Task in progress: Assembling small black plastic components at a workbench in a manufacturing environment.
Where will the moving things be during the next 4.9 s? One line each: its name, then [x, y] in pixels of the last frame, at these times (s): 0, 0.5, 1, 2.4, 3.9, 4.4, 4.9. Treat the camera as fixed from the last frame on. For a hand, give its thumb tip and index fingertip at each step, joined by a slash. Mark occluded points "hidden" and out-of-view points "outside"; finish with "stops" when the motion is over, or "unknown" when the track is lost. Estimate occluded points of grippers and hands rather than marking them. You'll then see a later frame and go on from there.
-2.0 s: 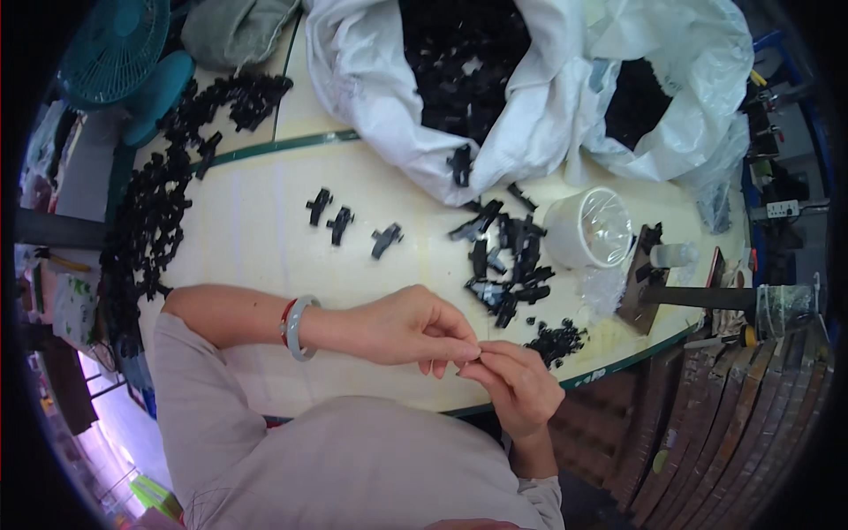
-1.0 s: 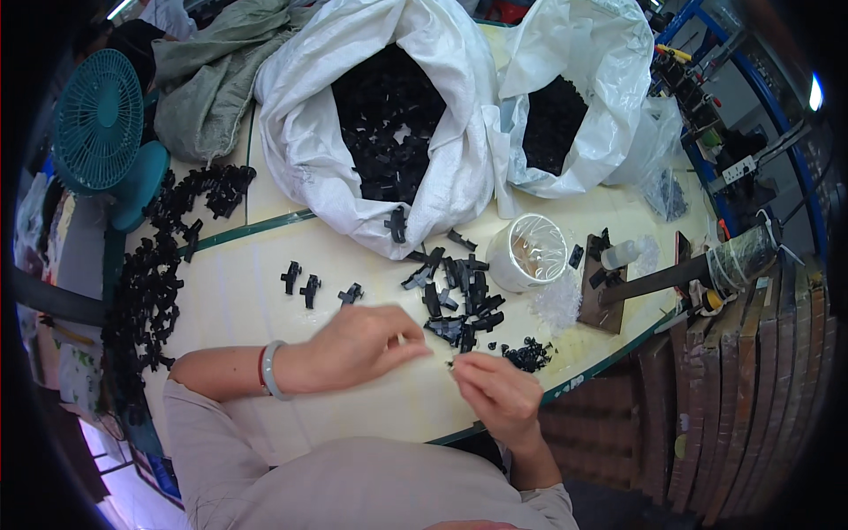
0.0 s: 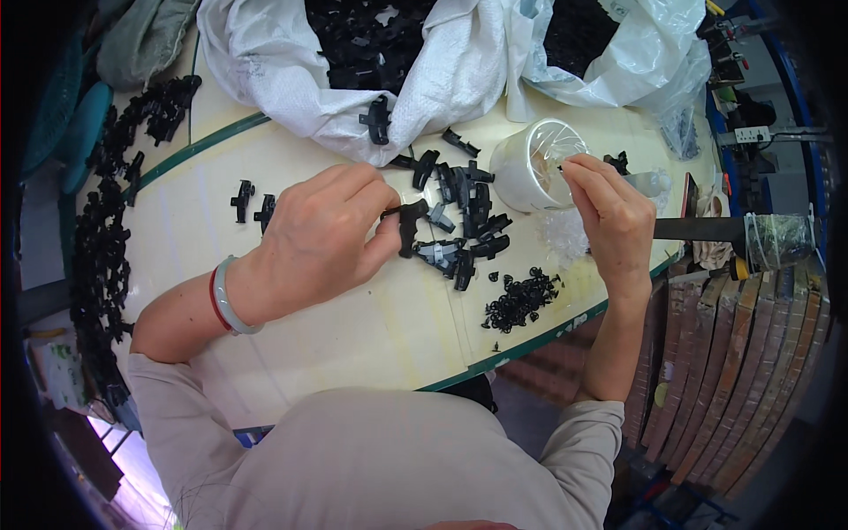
black cross-shaped plastic clip: [409, 225] [431, 254] [427, 259] [439, 277] [350, 238] [289, 226] [289, 226]
tiny black plastic pin: [560, 167] [525, 251] [496, 278] [456, 275] [355, 226] [290, 219] [290, 219]
left hand: [379, 215]/[384, 203] [414, 261]/[449, 230] [434, 274]/[452, 240] [430, 273]/[448, 264] [348, 237]/[351, 216] [456, 309]/[471, 299] [481, 301]/[488, 310]
right hand: [574, 181]/[573, 166] [534, 265]/[539, 245] [490, 286]/[505, 270] [458, 287]/[472, 268] [541, 269]/[545, 270] [484, 311]/[499, 310] [490, 294]/[503, 293]

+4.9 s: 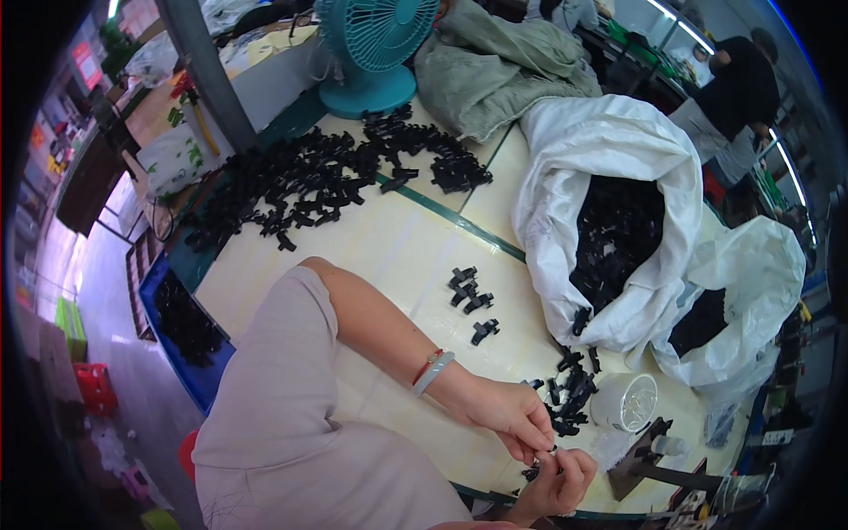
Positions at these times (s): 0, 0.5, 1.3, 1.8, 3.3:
black cross-shaped plastic clip: [538, 386] [538, 386] [538, 386] [538, 386] [554, 416]
tiny black plastic pin: [553, 450] [588, 407] [657, 410] [652, 397] [605, 410]
left hand: [549, 447]/[544, 457] [552, 416]/[551, 423] [525, 348]/[569, 344] [524, 363]/[552, 359] [543, 414]/[558, 414]
right hand: [546, 451]/[560, 452] [548, 429]/[565, 424] [635, 427]/[645, 420] [637, 409]/[642, 403] [553, 435]/[571, 429]

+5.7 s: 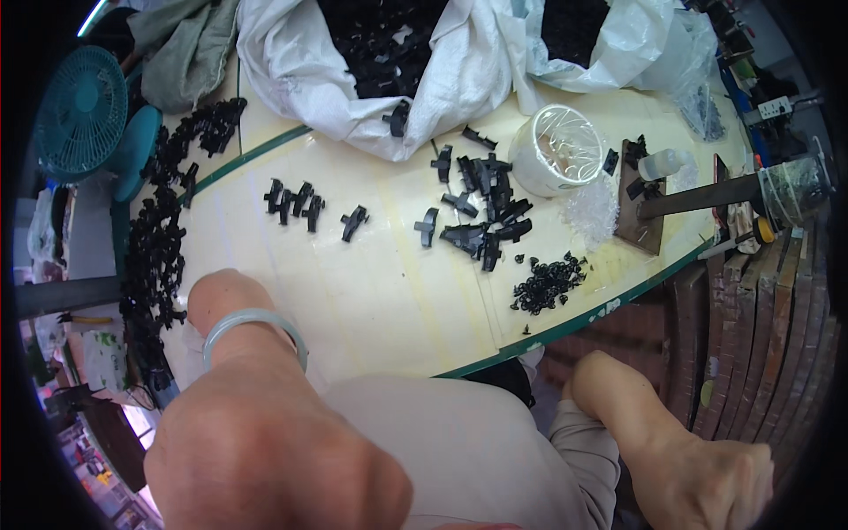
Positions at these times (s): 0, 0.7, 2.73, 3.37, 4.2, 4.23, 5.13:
black cross-shaped plastic clip: [427, 227] [427, 227] [427, 227] [410, 214] [413, 233] [413, 235] [439, 256]
tiny black plastic pin: hidden [517, 255] [498, 276] [582, 158] [575, 206] [572, 209] [501, 257]

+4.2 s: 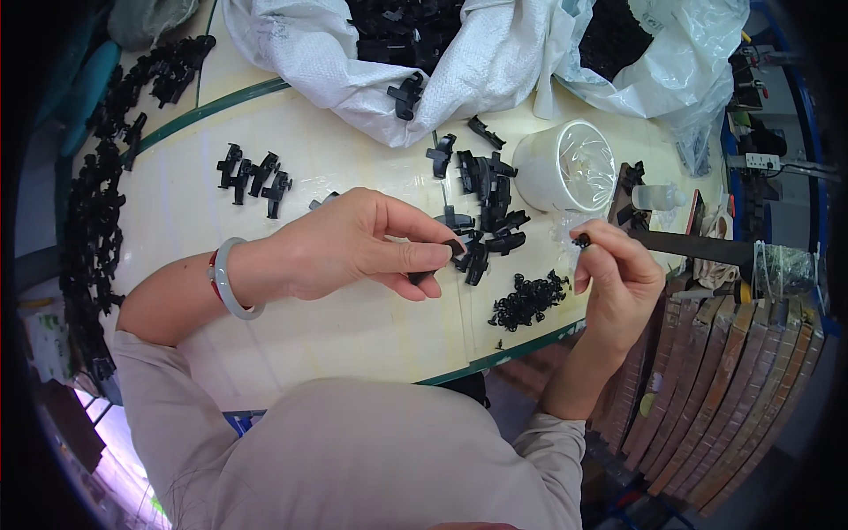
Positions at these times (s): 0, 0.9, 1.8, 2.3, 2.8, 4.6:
black cross-shaped plastic clip: [437, 261] [457, 280] [462, 285] [459, 287] [358, 224] [332, 204]
tiny black plastic pin: [582, 240] [499, 276] [481, 272] [473, 271] [373, 219] [348, 197]
tiny black plastic pin: hidden hidden hidden hidden [531, 282] [576, 264]
left hand: [445, 255]/[456, 255] [450, 270]/[471, 266] [450, 278]/[466, 270] [449, 281]/[463, 271] [351, 225]/[357, 209] [431, 271]/[446, 260]
right hand: [582, 253]/[587, 232] [501, 290]/[504, 269] [478, 284]/[493, 267] [472, 286]/[483, 270] [545, 283]/[551, 267] [572, 274]/[589, 263]

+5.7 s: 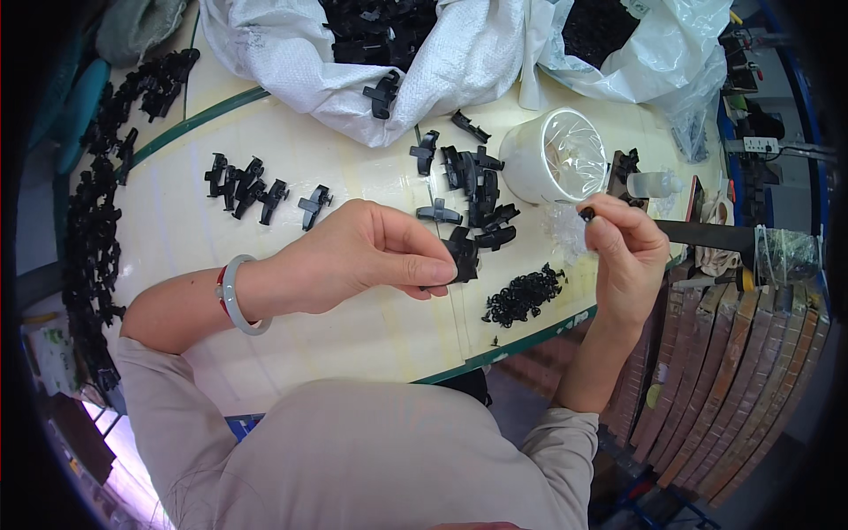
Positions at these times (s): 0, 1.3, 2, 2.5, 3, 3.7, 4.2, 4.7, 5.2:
black cross-shaped plastic clip: [435, 281] [450, 257] [456, 269] [452, 279] [344, 218] stops
black cross-shaped plastic clip: hidden hidden hidden hidden [423, 254] [423, 254] [423, 254] [422, 257] [437, 297]
tiny black plastic pin: [587, 213] [566, 218] [475, 254] [468, 264] [357, 209] stops
tiny black plastic pin: [494, 341] [494, 341] hidden hidden [498, 340] [440, 357] [446, 309] [589, 172] [575, 163]
left hand: [440, 271]/[453, 265] [441, 255]/[458, 241] [446, 267]/[475, 245] [449, 275]/[469, 259] [329, 218]/[337, 192] [440, 347]/[436, 359] [434, 307]/[446, 313] [411, 278]/[428, 251] [423, 303]/[440, 292]
right hand: [587, 228]/[594, 207] [564, 232]/[573, 210] [474, 265]/[486, 248] [473, 277]/[478, 261] [500, 352]/[507, 336] [453, 376]/[443, 366] [461, 324]/[461, 303] [598, 189]/[605, 173] [589, 175]/[592, 159]

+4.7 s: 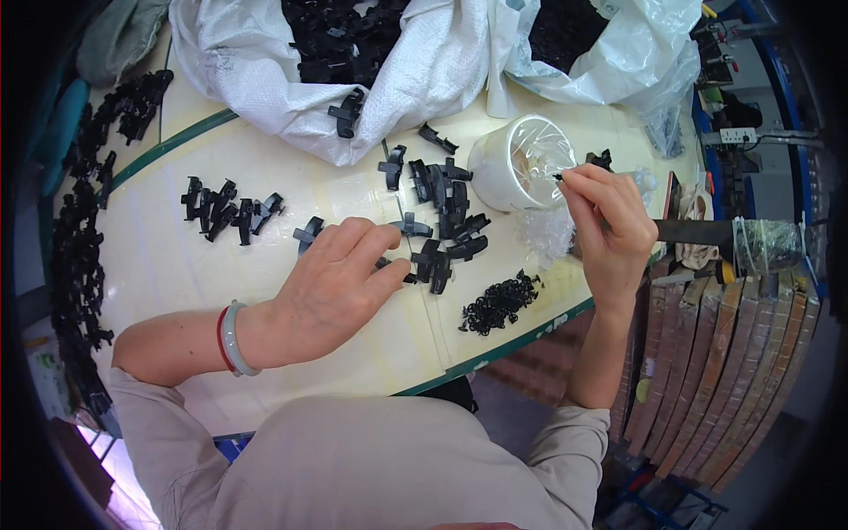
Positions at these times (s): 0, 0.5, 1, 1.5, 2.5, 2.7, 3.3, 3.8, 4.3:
black cross-shaped plastic clip: [395, 270] [411, 310] [421, 296] [417, 292] [344, 242] [325, 231] hidden hidden hidden
tiny black plastic pin: [558, 176] [544, 168] [500, 265] [436, 283] [360, 233] [342, 227] hidden hidden hidden
tiny black plastic pin: hidden hidden hidden hidden hidden [472, 318] [435, 306] [432, 302] [485, 271]
left hand: [386, 291]/[400, 265] [399, 316]/[414, 305] [412, 303]/[428, 275] [409, 289]/[436, 269] [337, 248]/[349, 225] [307, 234]/[321, 205] [413, 321]/[421, 298] [427, 306]/[427, 311] [386, 261]/[384, 236]
right hand: [568, 192]/[574, 175] [559, 179]/[561, 163] [497, 280]/[506, 256] [439, 294]/[447, 274] [524, 285]/[535, 262] [490, 328]/[485, 311] [430, 313]/[434, 296] [438, 310]/[440, 301] [485, 287]/[495, 275]

